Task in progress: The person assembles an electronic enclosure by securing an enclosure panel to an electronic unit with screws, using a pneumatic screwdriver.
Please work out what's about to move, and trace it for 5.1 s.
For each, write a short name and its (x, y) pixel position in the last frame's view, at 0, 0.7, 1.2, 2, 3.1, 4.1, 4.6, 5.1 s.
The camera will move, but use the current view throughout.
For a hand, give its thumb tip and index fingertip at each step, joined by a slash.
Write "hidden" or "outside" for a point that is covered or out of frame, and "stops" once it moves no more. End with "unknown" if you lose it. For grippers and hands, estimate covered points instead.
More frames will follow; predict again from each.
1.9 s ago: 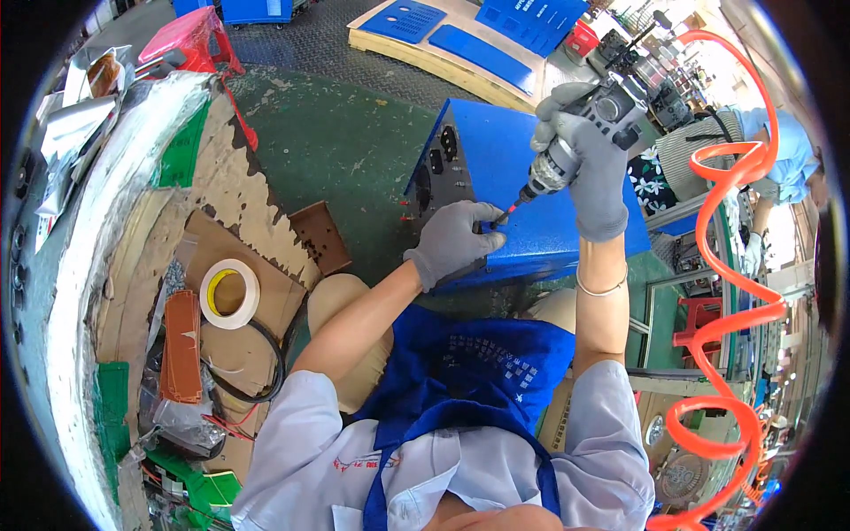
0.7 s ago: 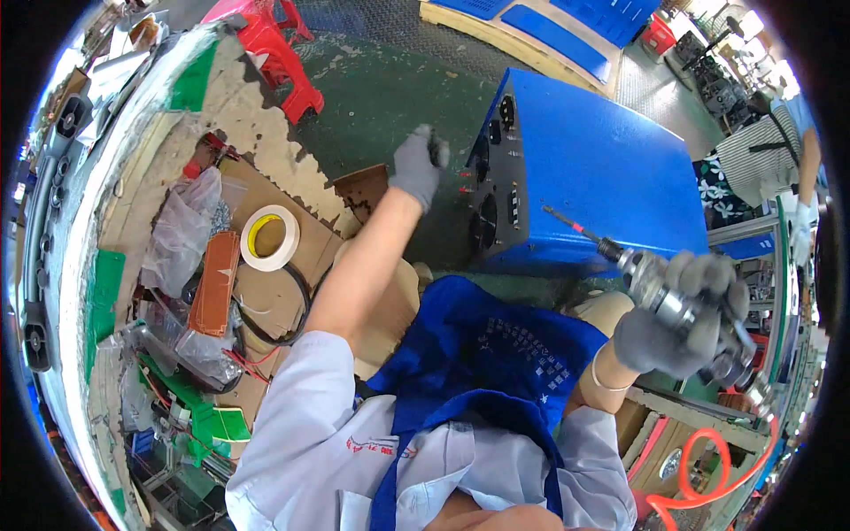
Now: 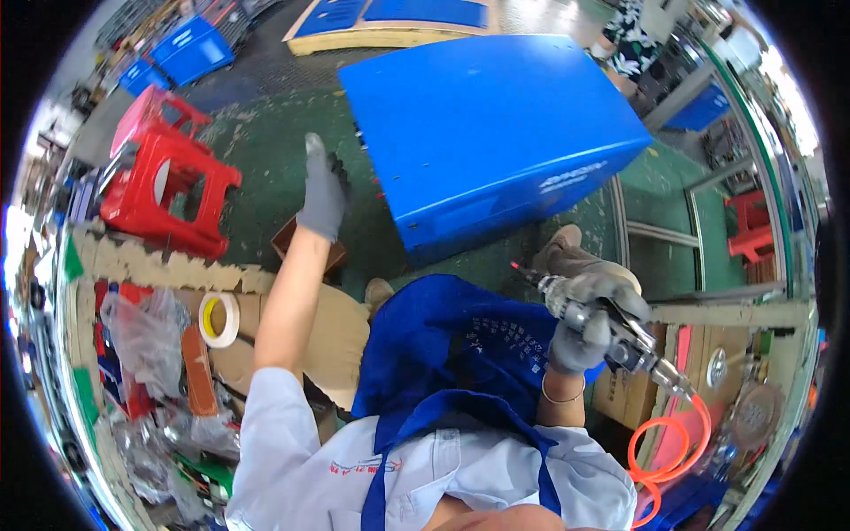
pneumatic screwdriver with orange hose: (604, 325) (599, 325) (617, 344) (570, 311) (590, 290) (601, 283) (608, 288) (574, 300)
blue welding machine unit: (485, 139) (504, 136) (525, 123) (563, 124) stops
left hand: (323, 146)/(324, 162) (443, 113)/(412, 107) (471, 105)/(433, 101) (572, 278)/(568, 271) (523, 190)/(502, 186) (525, 181)/(535, 180) (523, 177)/(531, 175) (518, 229)/(527, 220)
right hand: (598, 316)/(622, 283) (581, 307)/(591, 282) (601, 324)/(627, 302) (610, 244)/(610, 233) (575, 308)/(584, 266) (586, 300)/(582, 264) (591, 307)/(590, 272) (557, 313)/(567, 282)

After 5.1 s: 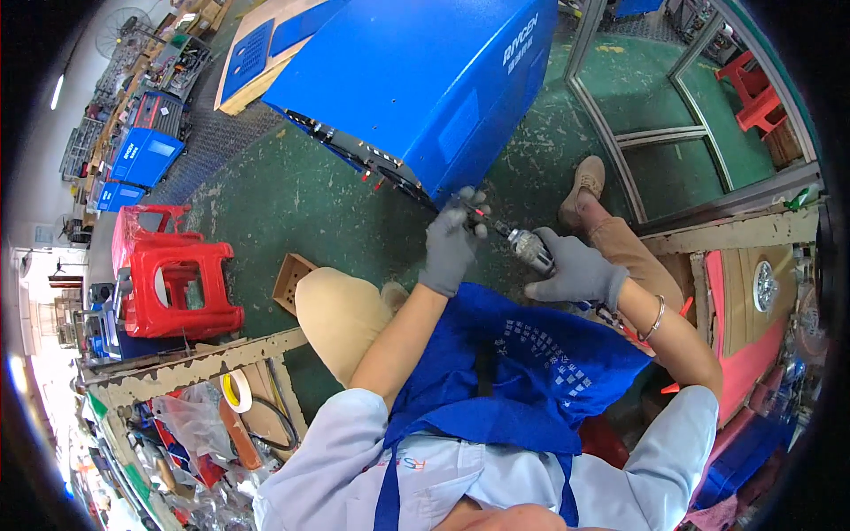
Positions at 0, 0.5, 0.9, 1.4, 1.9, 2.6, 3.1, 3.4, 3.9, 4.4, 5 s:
pneumatic screwdriver with orange hose: (551, 268) (541, 263) (542, 256) (544, 258) (539, 261) (528, 261) (528, 268) (527, 262) (523, 262) (528, 259) (590, 193)
left hand: (461, 209)/(469, 195) (448, 198)/(457, 193) (439, 195)/(449, 193) (435, 193)/(447, 189) (465, 242)/(471, 239) (461, 218)/(464, 224) (467, 219)/(466, 232) (464, 217)/(464, 229) (452, 213)/(454, 217) (453, 212)/(454, 214) (449, 236)/(452, 227)
right hand: (531, 293)/(540, 247) (522, 284)/(529, 238) (522, 280)/(524, 239) (529, 279)/(532, 237) (525, 273)/(533, 242) (520, 277)/(518, 239) (517, 280)/(513, 243) (520, 276)/(515, 234) (514, 275)/(514, 242) (520, 280)/(525, 242) (590, 216)/(591, 165)

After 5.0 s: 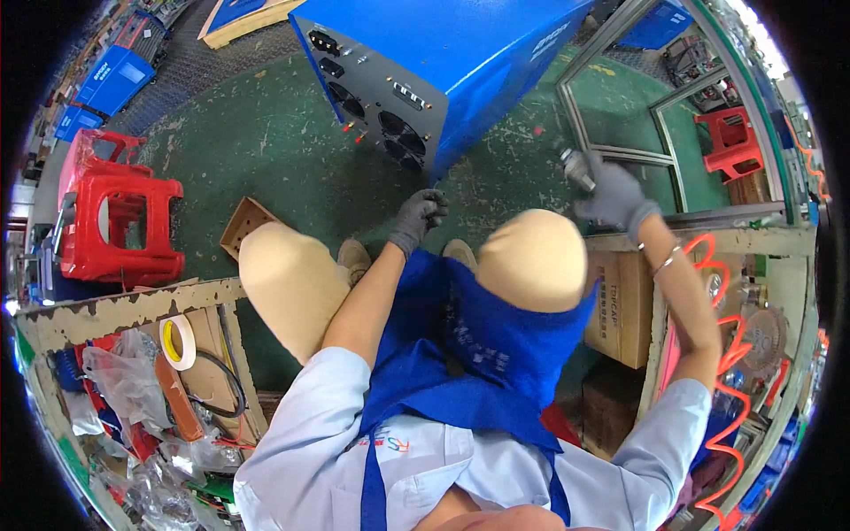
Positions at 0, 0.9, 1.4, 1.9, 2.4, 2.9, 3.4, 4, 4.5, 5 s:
pneumatic screwdriver with orange hose: (590, 183) (493, 243) (493, 241) (495, 240) (498, 252) (514, 265) (536, 284) (536, 284) (536, 284) hidden
blue vented side panel: (494, 125) (494, 125) (494, 125) (494, 125) (500, 125) (531, 149) (575, 166) (714, 131) (795, 242) (817, 268)
left hand: (433, 199)/(437, 192) (442, 198)/(443, 201) (442, 196)/(444, 197) (444, 190)/(443, 190) (429, 195)/(431, 194) (445, 209)/(455, 207) (477, 215)/(482, 228) (544, 148)/(556, 153) unknown
right hand: (581, 205)/(590, 162) (487, 252)/(489, 223) (482, 250)/(485, 219) (486, 250)/(488, 220) (487, 262)/(499, 227) (518, 190)/(518, 188) (554, 223)/(552, 219) (653, 224)/(646, 225) unknown

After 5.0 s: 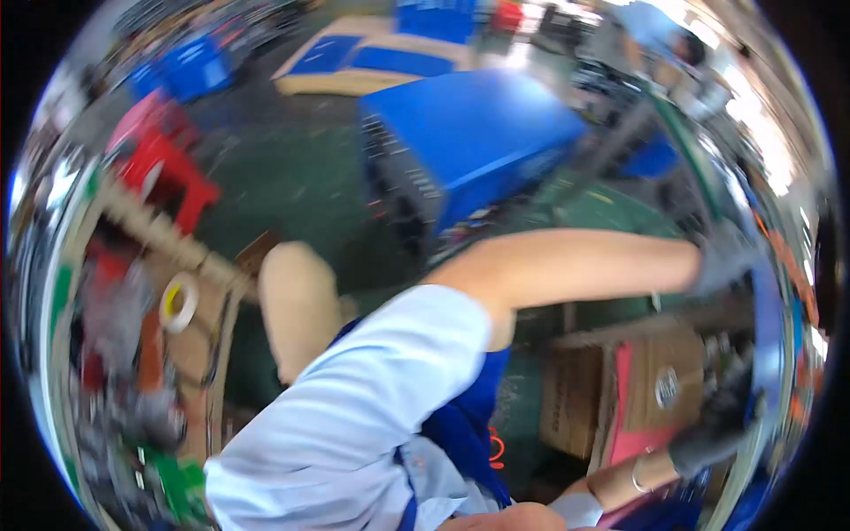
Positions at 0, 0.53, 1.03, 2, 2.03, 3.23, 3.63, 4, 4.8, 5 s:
blue welding machine unit: (462, 149) (462, 149) (462, 149) (439, 141) (438, 141) (356, 143) (345, 146) (349, 159) (315, 148) (357, 155)
left hand: (761, 249)/(746, 255) (341, 155)/(333, 150) (283, 268)/(277, 269) (360, 106)/(346, 110) (355, 108)/(341, 113) (295, 151)/(313, 143) (299, 163)/(302, 164) (320, 179)/(308, 186) (185, 122)/(200, 124) (227, 121)/(235, 122)
right hand: (765, 386)/(763, 363) (670, 317)/(652, 272) (564, 227)/(557, 212) (433, 192)/(444, 156) (433, 193)/(444, 157) (451, 117)/(453, 118) (452, 112)/(449, 114) (462, 112)/(468, 118) (353, 200)/(396, 168) (387, 201)/(409, 177)

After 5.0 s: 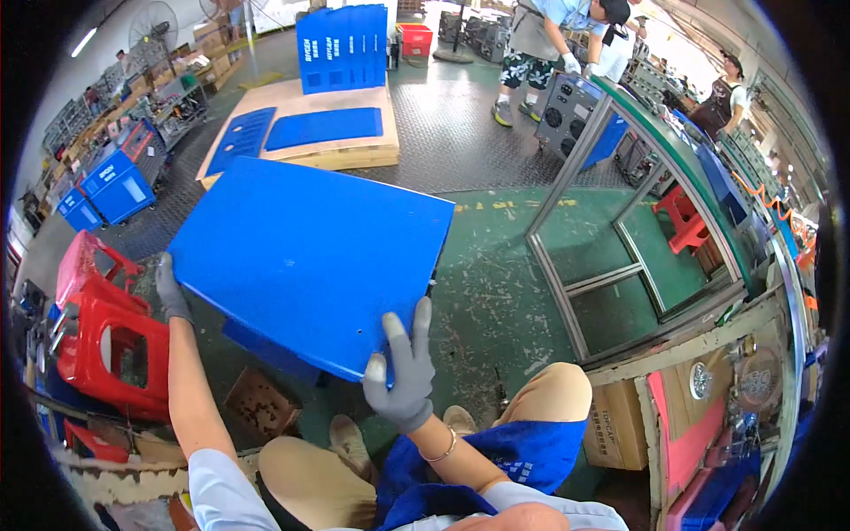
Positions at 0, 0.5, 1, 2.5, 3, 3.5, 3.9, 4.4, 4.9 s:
pneumatic screwdriver with orange hose: (502, 396) hidden hidden (532, 396) (520, 385) (522, 371) (531, 374) (534, 393) (503, 387)
blue welding machine unit: (316, 265) (301, 251) (318, 267) (359, 246) stops
left hand: (163, 257)/(172, 254) (163, 290)/(167, 291) (184, 309)/(185, 321) (394, 271)/(385, 256) (498, 280)/(510, 279) (499, 272)/(507, 266) (491, 258)/(503, 261) (489, 265)/(497, 264) (479, 302)/(485, 302)
right hand: (381, 353)/(398, 315) (412, 234)/(414, 218) (457, 218)/(460, 212) (533, 405)/(528, 388) (509, 397)/(510, 368) (515, 381)/(510, 356) (547, 347)/(521, 364) (540, 385)/(522, 380) (495, 382)/(495, 363)

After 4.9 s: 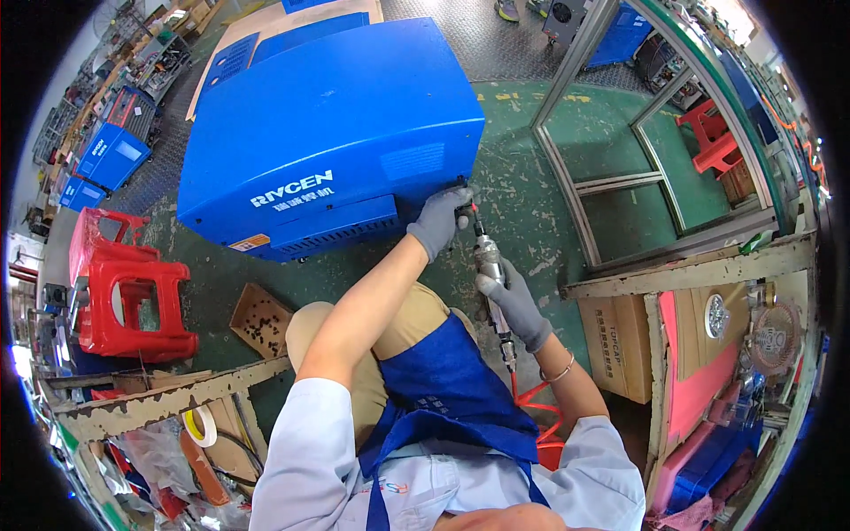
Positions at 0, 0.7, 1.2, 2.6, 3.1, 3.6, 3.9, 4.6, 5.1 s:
pneumatic screwdriver with orange hose: (493, 287) (489, 284) (492, 287) (482, 284) (503, 306) (475, 291) (472, 289) (465, 293) (473, 304)
left hand: (466, 191)/(474, 191) (470, 190)/(467, 195) (473, 189)/(470, 196) (460, 174)/(460, 182) (459, 198)/(470, 204) (454, 224)/(461, 225) (455, 224)/(458, 226) (452, 210)/(450, 213) (437, 245)/(442, 247)
right hand: (479, 281)/(483, 260) (476, 278)/(477, 257) (487, 267)/(473, 264) (481, 264)/(469, 259) (491, 302)/(494, 277) (459, 297)/(474, 276) (456, 293)/(469, 275) (451, 294)/(462, 273) (456, 311)/(472, 285)

